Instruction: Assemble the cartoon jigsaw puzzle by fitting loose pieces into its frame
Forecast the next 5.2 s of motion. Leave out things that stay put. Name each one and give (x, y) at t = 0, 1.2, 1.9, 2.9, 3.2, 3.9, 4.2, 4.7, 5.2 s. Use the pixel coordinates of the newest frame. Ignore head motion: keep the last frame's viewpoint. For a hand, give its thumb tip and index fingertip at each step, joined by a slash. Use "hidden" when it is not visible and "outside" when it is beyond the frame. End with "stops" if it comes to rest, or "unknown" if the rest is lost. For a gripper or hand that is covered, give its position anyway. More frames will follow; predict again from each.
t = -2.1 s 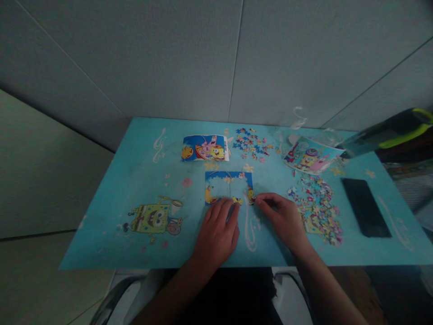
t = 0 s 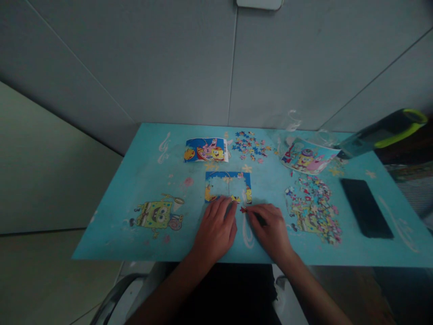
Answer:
yellow puzzle piece: (235, 198) (235, 198) (235, 198) (233, 199) (234, 199) (235, 200) (234, 199) (242, 201) (246, 201)
left hand: (233, 220)/(238, 204) (234, 220)/(238, 204) (233, 220)/(238, 204) (233, 219)/(237, 205) (234, 221)/(238, 204) (235, 220)/(237, 205) (234, 221)/(236, 205) (235, 222)/(238, 207) (244, 220)/(247, 205)
right hand: (250, 214)/(246, 211) (248, 214)/(246, 206) (245, 216)/(245, 210) (237, 203)/(237, 198) (239, 204)/(238, 199) (239, 208)/(239, 202) (241, 208)/(237, 203) (244, 205)/(243, 200) (256, 205)/(252, 200)

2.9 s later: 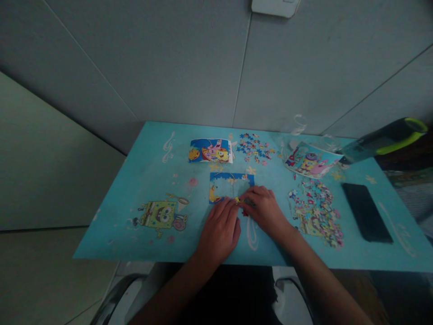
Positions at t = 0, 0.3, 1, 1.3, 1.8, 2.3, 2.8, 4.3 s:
yellow puzzle piece: (237, 200) (238, 200) (239, 201) (237, 200) (245, 202) (250, 203) (251, 202) (249, 199)
left hand: (237, 221)/(242, 207) (238, 222)/(241, 206) (239, 222)/(241, 206) (238, 222)/(240, 207) (239, 224)/(242, 209) (247, 222)/(251, 207) stops
right hand: (241, 205)/(240, 199) (243, 206)/(242, 201) (243, 210)/(243, 204) (245, 210)/(240, 205) (248, 207)/(246, 202) (260, 207)/(256, 202) (260, 209)/(253, 204) (264, 203)/(254, 195)

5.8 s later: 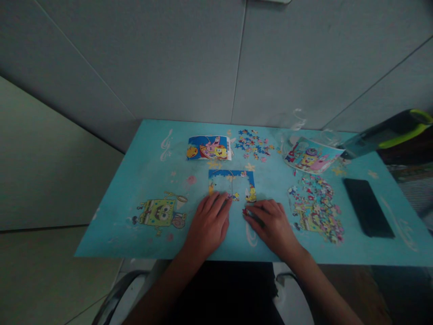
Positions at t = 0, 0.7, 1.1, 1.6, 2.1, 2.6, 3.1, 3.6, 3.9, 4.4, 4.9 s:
red puzzle piece: (245, 211) (245, 211) (243, 214) (244, 208) (249, 204) (245, 220) (245, 213) (246, 216) (246, 201) (240, 198) (242, 199)
left hand: (226, 216)/(234, 200) (226, 217)/(234, 201) (226, 217)/(234, 201) (227, 218)/(236, 203) (227, 217)/(237, 204) (243, 225)/(246, 222) (243, 211)/(241, 214) (243, 214)/(245, 209) (232, 208)/(235, 198) (233, 210)/(240, 201) (232, 211)/(240, 200)
right hand: (248, 217)/(245, 209) (248, 217)/(244, 206) (248, 216)/(246, 213) (252, 210)/(247, 206) (256, 205)/(252, 203) (250, 219)/(247, 210) (253, 217)/(249, 212) (249, 221)/(244, 212) (251, 207)/(246, 202) (245, 201)/(239, 199) (246, 201)/(241, 197)

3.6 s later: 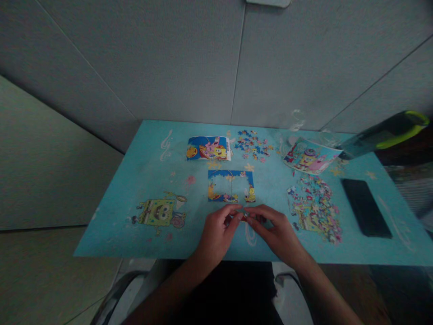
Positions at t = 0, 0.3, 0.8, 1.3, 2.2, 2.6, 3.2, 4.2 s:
red puzzle piece: (245, 216) (245, 201) (240, 198) (241, 199) (241, 200) (240, 199) (241, 201) (237, 209)
left hand: (242, 214)/(244, 209) (231, 207)/(234, 197) (232, 210)/(239, 200) (232, 211)/(240, 200) (230, 212)/(241, 201) (228, 211)/(240, 201) (227, 213)/(239, 202) (227, 217)/(235, 204)
right hand: (249, 220)/(243, 212) (250, 207)/(245, 202) (244, 201)/(238, 198) (246, 201)/(240, 197) (248, 204)/(245, 197) (245, 203)/(242, 197) (246, 204)/(244, 200) (242, 204)/(241, 194)

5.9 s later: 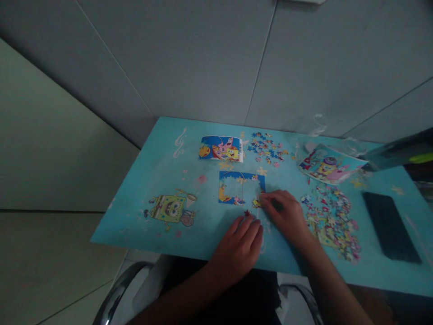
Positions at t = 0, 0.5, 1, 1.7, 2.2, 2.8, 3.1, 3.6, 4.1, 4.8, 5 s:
left hand: (260, 242)/(263, 230) (263, 243)/(265, 229) (262, 238)/(265, 227) (253, 224)/(257, 207) (253, 223)/(256, 206) (253, 223)/(257, 208) (250, 228)/(260, 209) (227, 220)/(238, 203) stops
right hand: (264, 201)/(262, 199) (268, 203)/(266, 202) (268, 204)/(266, 202) (267, 204)/(264, 203) (264, 207)/(260, 203) (264, 207)/(259, 204) (264, 207)/(259, 203) (247, 209)/(244, 202) (242, 205)/(241, 200) stops

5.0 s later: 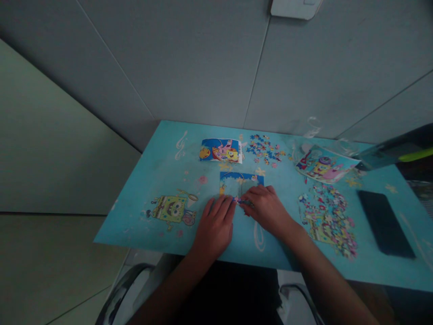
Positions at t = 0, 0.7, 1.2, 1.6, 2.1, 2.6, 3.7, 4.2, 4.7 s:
blue and purple puzzle piece: (242, 202) (250, 203) stops
right hand: (242, 204)/(242, 202) (256, 200)/(254, 203) (253, 199)/(251, 202) (249, 200)/(249, 201) (249, 201)/(250, 201) (264, 207)/(259, 202) (256, 207)/(252, 196) (238, 203)/(237, 197) (238, 203)/(237, 197)

